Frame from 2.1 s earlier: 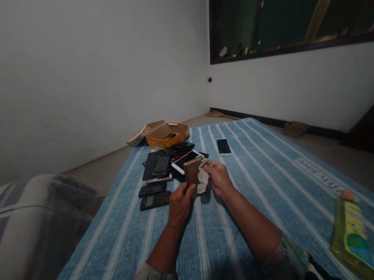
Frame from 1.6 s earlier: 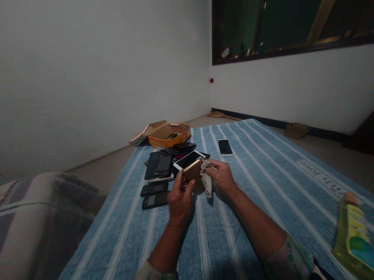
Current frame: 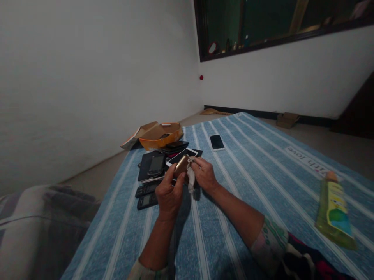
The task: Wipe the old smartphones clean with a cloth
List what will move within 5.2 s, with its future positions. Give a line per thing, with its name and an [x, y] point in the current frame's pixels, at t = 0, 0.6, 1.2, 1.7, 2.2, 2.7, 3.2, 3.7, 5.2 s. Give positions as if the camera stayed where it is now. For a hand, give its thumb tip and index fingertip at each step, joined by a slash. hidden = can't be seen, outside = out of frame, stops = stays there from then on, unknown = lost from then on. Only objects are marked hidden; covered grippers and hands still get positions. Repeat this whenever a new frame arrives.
gold smartphone: [182, 166] [184, 168] [191, 168] [198, 161] [196, 159] [199, 159] [197, 159] [195, 160] [194, 168]
white cloth: [191, 173] [192, 170] [199, 166] [204, 159] [195, 155] [201, 157] [203, 163] [204, 173] [206, 175]
left hand: [183, 174]/[178, 164] [185, 174]/[180, 164] [190, 170]/[188, 160] [198, 163]/[199, 152] [196, 167]/[196, 153] [197, 167]/[196, 153] [197, 167]/[196, 154] [194, 166]/[191, 153] [191, 166]/[186, 155]
right hand: [191, 162]/[184, 161] [191, 162]/[184, 160] [196, 158]/[191, 155] [204, 150]/[200, 146] [197, 158]/[190, 152] [203, 155]/[195, 149] [203, 153]/[199, 150] [203, 161]/[198, 161] [202, 163]/[198, 165]

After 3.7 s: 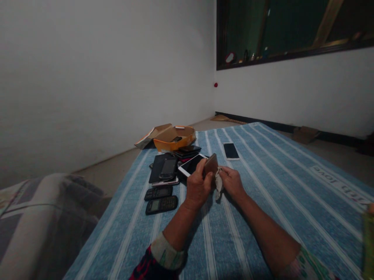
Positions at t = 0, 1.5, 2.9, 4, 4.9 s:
gold smartphone: [211, 167] [210, 176] [221, 189] [227, 192] [227, 192]
white cloth: [219, 183] [221, 185] [214, 191] [215, 195] [217, 196]
left hand: [209, 174]/[208, 159] [207, 173]/[201, 160] [210, 188]/[212, 185] [210, 188]/[212, 181] [213, 185]/[213, 181]
right hand: [219, 170]/[213, 169] [217, 171]/[213, 173] [212, 190]/[209, 185] [212, 194]/[206, 192] [212, 192]/[208, 193]

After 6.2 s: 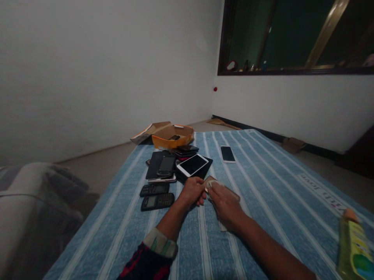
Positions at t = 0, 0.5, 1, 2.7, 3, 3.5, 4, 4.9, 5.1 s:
white cloth: [213, 196] [214, 199] [219, 197] [218, 201] [217, 199] [214, 201] [215, 201] [221, 199] [222, 200]
left hand: [207, 185]/[207, 184] [207, 190]/[210, 192] [207, 189]/[212, 190] [204, 187]/[208, 186] stops
right hand: [211, 198]/[204, 191] [212, 200]/[203, 192] [216, 201]/[210, 193] [216, 200]/[205, 191] [216, 201]/[206, 189] [214, 200]/[205, 188] [215, 200]/[205, 189] [217, 192]/[216, 194] [220, 199]/[215, 194]

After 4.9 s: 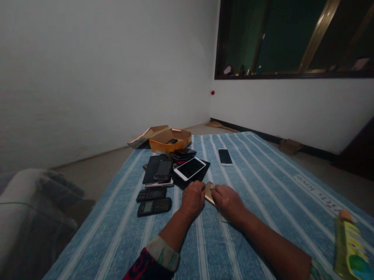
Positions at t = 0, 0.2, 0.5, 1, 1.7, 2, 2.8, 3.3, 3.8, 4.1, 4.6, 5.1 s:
white cloth: [219, 202] [219, 204] [221, 211] [212, 201] [210, 201] [217, 206] [222, 210] [208, 199] [206, 198] [205, 197] [204, 191] [204, 189]
right hand: [214, 196]/[214, 197] [217, 202]/[212, 198] [226, 221]/[213, 203] [215, 207]/[205, 193] [214, 205]/[205, 191] [221, 210]/[210, 196] [227, 213]/[215, 200] [213, 206]/[203, 191] [211, 203]/[202, 188] [211, 202]/[202, 187] [208, 200]/[201, 187] [207, 199]/[200, 186]

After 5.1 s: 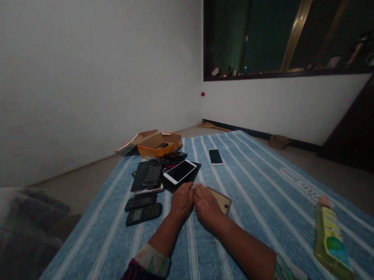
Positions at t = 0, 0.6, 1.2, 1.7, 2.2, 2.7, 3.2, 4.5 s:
white cloth: [195, 191] [195, 191] [199, 203] [205, 203] [201, 201] stops
right hand: [198, 201]/[191, 189] [198, 200]/[190, 188] [202, 204]/[195, 190] [209, 210]/[200, 197] [207, 208]/[197, 195] [206, 208]/[198, 194] [201, 197]/[195, 188] [201, 206]/[193, 191]

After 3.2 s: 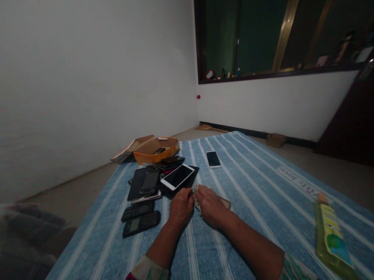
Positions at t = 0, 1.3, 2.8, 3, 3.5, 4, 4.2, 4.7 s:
white cloth: [197, 202] [199, 204] [210, 211] [217, 215] [198, 205] [212, 213] [215, 212] [198, 203]
right hand: [201, 202]/[194, 193] [201, 211]/[193, 196] [218, 218]/[206, 206] [226, 221]/[211, 209] [202, 209]/[194, 195] [220, 221]/[206, 208] [221, 217]/[208, 205] [200, 204]/[193, 194]

